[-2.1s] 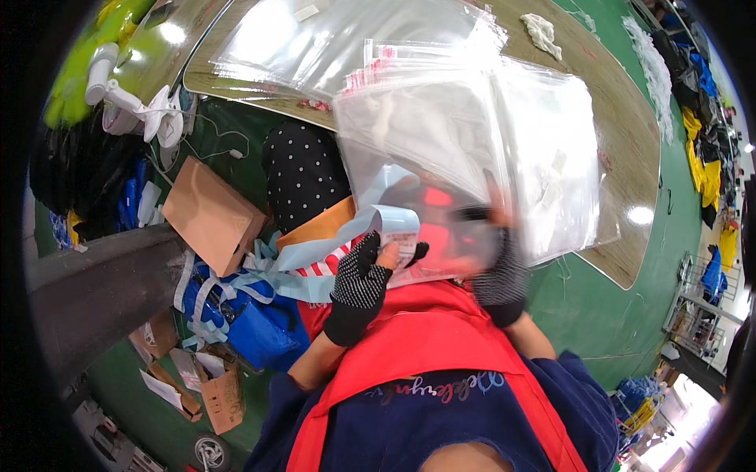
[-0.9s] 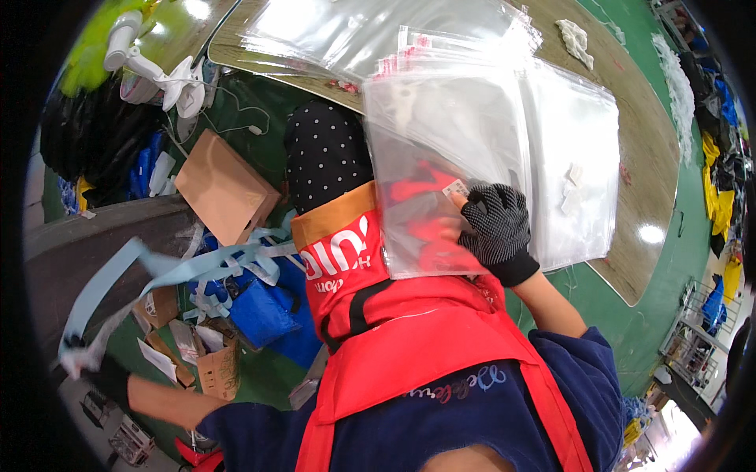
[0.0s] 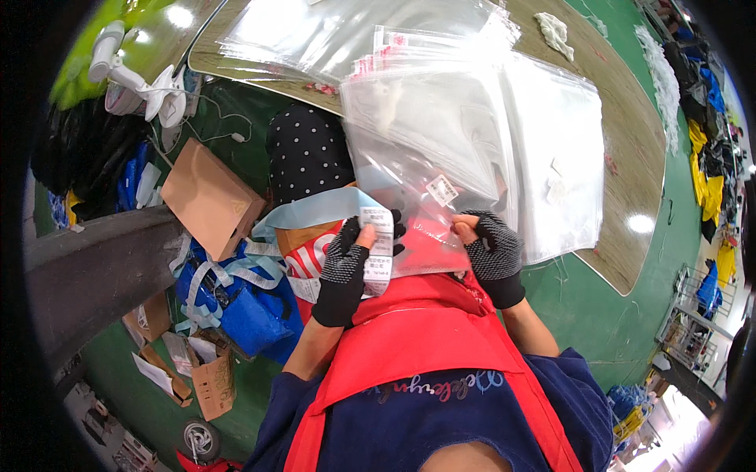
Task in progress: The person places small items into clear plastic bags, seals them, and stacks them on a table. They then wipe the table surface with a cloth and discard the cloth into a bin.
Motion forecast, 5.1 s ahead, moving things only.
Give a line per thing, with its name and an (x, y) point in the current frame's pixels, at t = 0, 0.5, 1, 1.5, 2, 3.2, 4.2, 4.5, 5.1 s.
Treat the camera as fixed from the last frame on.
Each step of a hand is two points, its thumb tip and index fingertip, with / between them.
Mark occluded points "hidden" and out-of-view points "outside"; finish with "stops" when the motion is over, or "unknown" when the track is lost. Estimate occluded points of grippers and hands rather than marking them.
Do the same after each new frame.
blue backing strip of labels: (373, 224) (386, 214) (384, 239) (372, 254) (379, 272) (387, 241) (239, 275) (201, 298) (372, 246)
clear plastic bag: (425, 177) (433, 174) (553, 163) (553, 163) (553, 163) hidden hidden hidden hidden
small white label: (442, 190) (447, 192) (557, 189) (557, 189) (557, 189) hidden hidden hidden hidden
small white label: hidden hidden hidden (388, 275) (401, 278) (558, 183) (558, 183) (558, 183) hidden
left hand: (368, 225)/(381, 212) (380, 218)/(399, 212) (388, 257)/(391, 248) (394, 291)/(398, 278) (395, 293)/(387, 276) (382, 254)/(381, 253) (282, 289)/(282, 275) (192, 320)/(203, 305) (370, 249)/(370, 245)
right hand: (462, 226)/(461, 223) (490, 234)/(483, 221) (417, 253)/(425, 208) (402, 288)/(388, 261) (413, 269)/(401, 255) (625, 237)/(641, 235) (439, 206)/(441, 194) (411, 260)/(420, 232) (608, 227)/(623, 223)

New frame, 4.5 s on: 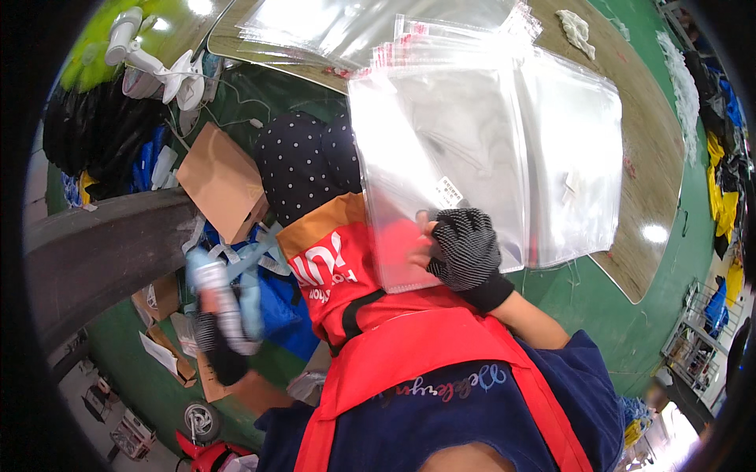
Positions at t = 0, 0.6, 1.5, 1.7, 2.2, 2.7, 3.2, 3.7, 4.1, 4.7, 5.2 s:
blue backing strip of labels: (210, 281) (383, 235) (363, 238) (350, 245) (342, 246) (375, 251) (404, 236) (397, 238) (370, 247) (345, 237) (325, 238)
clear plastic bag: hidden (440, 178) (440, 178) (440, 178) (441, 181) (438, 183) (438, 180) (570, 163) stops
small white label: hidden hidden (431, 191) (437, 201) (438, 198) (440, 199) (436, 202) (573, 186) stops
small white label: hidden hidden hidden hidden hidden hidden hidden hidden (365, 279) (433, 194) (445, 192)
left hand: (200, 302)/(211, 288) (380, 238)/(381, 234) (359, 257)/(365, 248) (343, 253)/(355, 244) (334, 253)/(347, 239) (367, 260)/(378, 246) (403, 253)/(411, 231) (391, 249)/(395, 237) (388, 282)/(379, 267) (342, 257)/(354, 243) (323, 251)/(330, 232)
right hand: (422, 251)/(432, 223) (622, 229)/(637, 226) (442, 202)/(450, 196) (423, 249)/(438, 226) (429, 243)/(431, 234) (439, 247)/(437, 240) (464, 243)/(461, 231) (513, 233)/(536, 195) (393, 274)/(390, 250) (426, 235)/(441, 207) (422, 240)/(432, 233)

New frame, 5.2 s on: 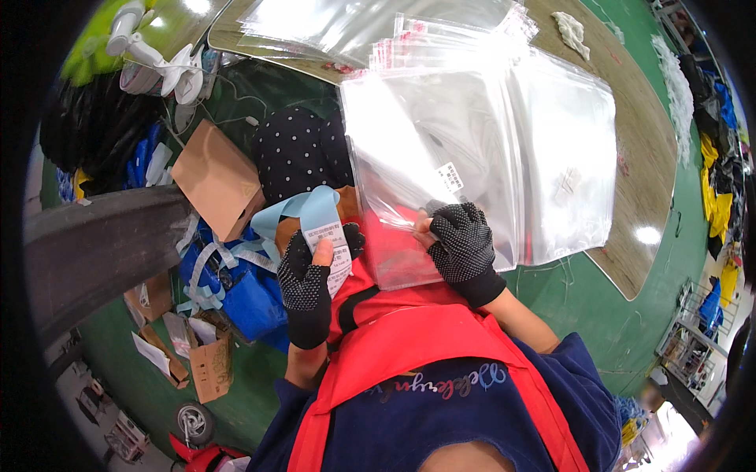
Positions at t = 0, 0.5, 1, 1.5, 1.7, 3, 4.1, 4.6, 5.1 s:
blue backing strip of labels: (323, 230) (376, 218) (379, 237) (283, 230) (298, 234) (383, 221) (207, 247) (339, 234) (389, 227)
clear plastic bag: (433, 177) (566, 159) (566, 159) (566, 159) (566, 159) hidden hidden hidden hidden
clear plastic bag: hidden (433, 179) (433, 179) (433, 179) (433, 179) (567, 163) (567, 161) (567, 161) hidden
clear plastic bag: hidden hidden hidden hidden hidden (436, 179) (436, 179) (436, 178) (568, 160)
small white label: (450, 177) (567, 174) (567, 174) (567, 174) (567, 174) hidden hidden hidden hidden
small white label: hidden hidden (393, 254) (439, 178) (440, 186) (570, 175) (566, 179) (566, 179) hidden
small white label: hidden hidden hidden hidden hidden hidden (436, 190) (435, 194) (567, 172)
left hand: (321, 243)/(328, 224) (371, 234)/(369, 221) (389, 270)/(380, 255) (286, 240)/(291, 220) (295, 245)/(299, 225) (379, 230)/(380, 216) (194, 257)/(194, 257) (333, 236)/(346, 221) (383, 233)/(388, 223)
right hand: (420, 235)/(430, 227) (616, 218)/(625, 209) (398, 259)/(396, 235) (440, 193)/(447, 186) (423, 234)/(432, 211) (610, 213)/(616, 206) (445, 192)/(455, 183) (428, 226)/(434, 222) (564, 233)/(586, 213)

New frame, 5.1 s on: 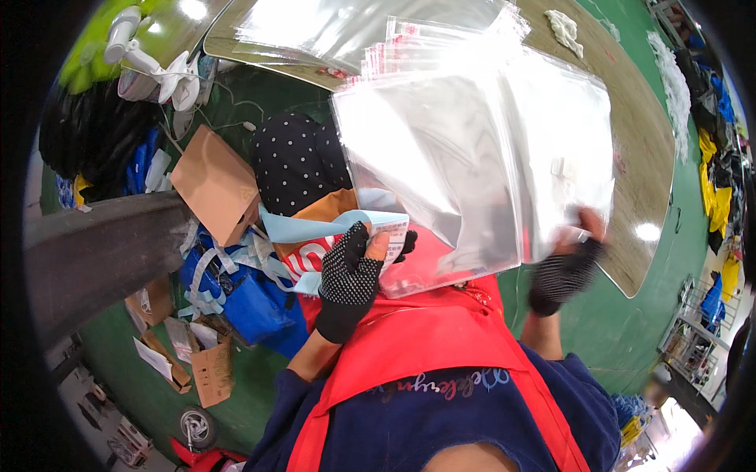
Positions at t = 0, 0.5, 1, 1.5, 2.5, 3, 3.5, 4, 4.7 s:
blue backing strip of labels: (385, 229) (369, 246) (322, 234) (372, 223) (384, 231) (365, 245) (338, 236) (339, 233) (361, 229)
clear plastic bag: (430, 183) (430, 183) (430, 183) (426, 184) (563, 159) stops
small white label: hidden (387, 250) (431, 190) (433, 194) hidden hidden hidden hidden hidden
small white label: hidden hidden hidden hidden (390, 235) (383, 253) (437, 184) stops
small white label: hidden hidden hidden hidden hidden hidden (338, 246) (340, 237) (363, 233)
left hand: (379, 235)/(384, 225) (387, 268)/(382, 255) (320, 246)/(330, 229) (363, 234)/(361, 220) (380, 243)/(378, 232) (386, 275)/(374, 256) (337, 255)/(342, 240) (337, 243)/(350, 232) (357, 236)/(367, 222)
right hand: (561, 232)/(583, 212) (400, 259)/(401, 231) (423, 223)/(437, 203) (452, 219)/(449, 215) (479, 224)/(500, 175) (402, 257)/(399, 236) (428, 223)/(438, 203) (416, 237)/(427, 230) (447, 221)/(441, 223)

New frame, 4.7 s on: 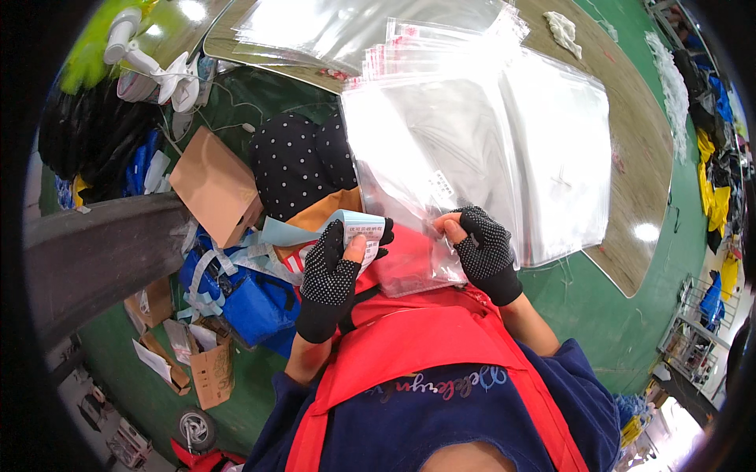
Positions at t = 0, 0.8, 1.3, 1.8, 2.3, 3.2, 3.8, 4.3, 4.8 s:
blue backing strip of labels: (361, 229) (387, 227) (393, 242) (336, 231) (338, 231) (381, 236) (368, 249) (383, 238) (327, 226)
clear plastic bag: (431, 185) (564, 160) (564, 160) (564, 160) (564, 160) hidden hidden hidden hidden
clear plastic bag: hidden (433, 182) (433, 182) (433, 182) (431, 185) (563, 160) stops
small white label: (441, 185) (566, 167) (566, 167) (566, 167) (566, 167) hidden hidden hidden hidden
small white label: (364, 234) (389, 235) (437, 204) (440, 190) (443, 190) (563, 173) stops
small white label: hidden hidden hidden (337, 238) (339, 236) (385, 246) (391, 253) (450, 178) (443, 191)
left hand: (358, 236)/(367, 222) (386, 263)/(379, 240) (379, 274)/(375, 253) (334, 249)/(342, 233) (336, 243)/(344, 228) (387, 256)/(377, 234) (385, 280)/(379, 257) (360, 267)/(363, 249) (322, 249)/(330, 230)
right hand: (447, 222)/(442, 224) (407, 239)/(417, 206) (443, 210)/(447, 201) (414, 243)/(427, 221) (429, 237)/(430, 231) (404, 246)/(424, 188) (406, 261)/(402, 239) (453, 187)/(461, 191) (419, 237)/(431, 227)

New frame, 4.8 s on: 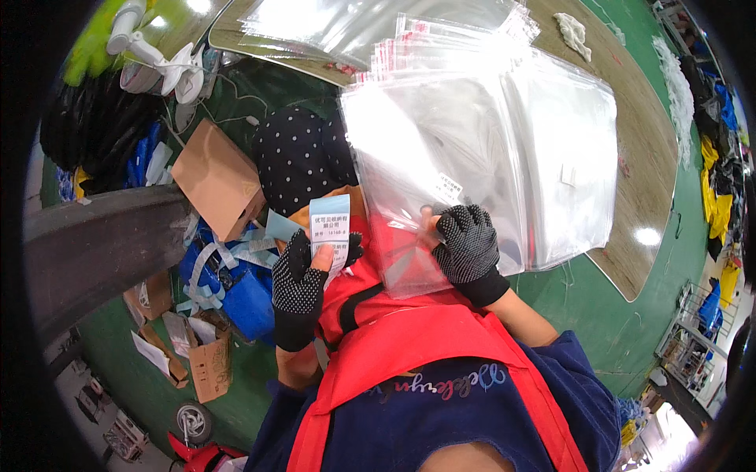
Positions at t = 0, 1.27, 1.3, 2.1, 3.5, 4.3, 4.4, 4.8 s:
blue backing strip of labels: (331, 222) (377, 245) (377, 245) (333, 224) (396, 235) (374, 245) (374, 246) (332, 231)
clear plastic bag: (435, 183) (568, 163) (568, 163) (568, 163) hidden hidden hidden hidden
clear plastic bag: hidden (437, 184) (437, 184) (435, 183) (569, 164) stops
small white label: (449, 189) (568, 176) (568, 176) (568, 176) hidden hidden hidden hidden
small white label: (331, 227) (397, 252) (402, 252) (448, 189) (572, 179) hidden hidden hidden
small white label: hidden hidden hidden (335, 233) (401, 243) (400, 254) (405, 254) (449, 183)
left hand: (326, 245)/(334, 225) (394, 273)/(383, 253) (393, 274)/(382, 254) (331, 243)/(338, 225) (383, 249)/(377, 233) (396, 275)/(388, 258) (393, 275)/(384, 258) (324, 249)/(333, 238)
right hand: (424, 235)/(436, 225) (412, 250)/(409, 234) (416, 244)/(415, 232) (432, 231)/(440, 226) (461, 248)/(480, 197) (412, 259)/(411, 243) (422, 246)/(423, 237) (435, 224)/(448, 205)

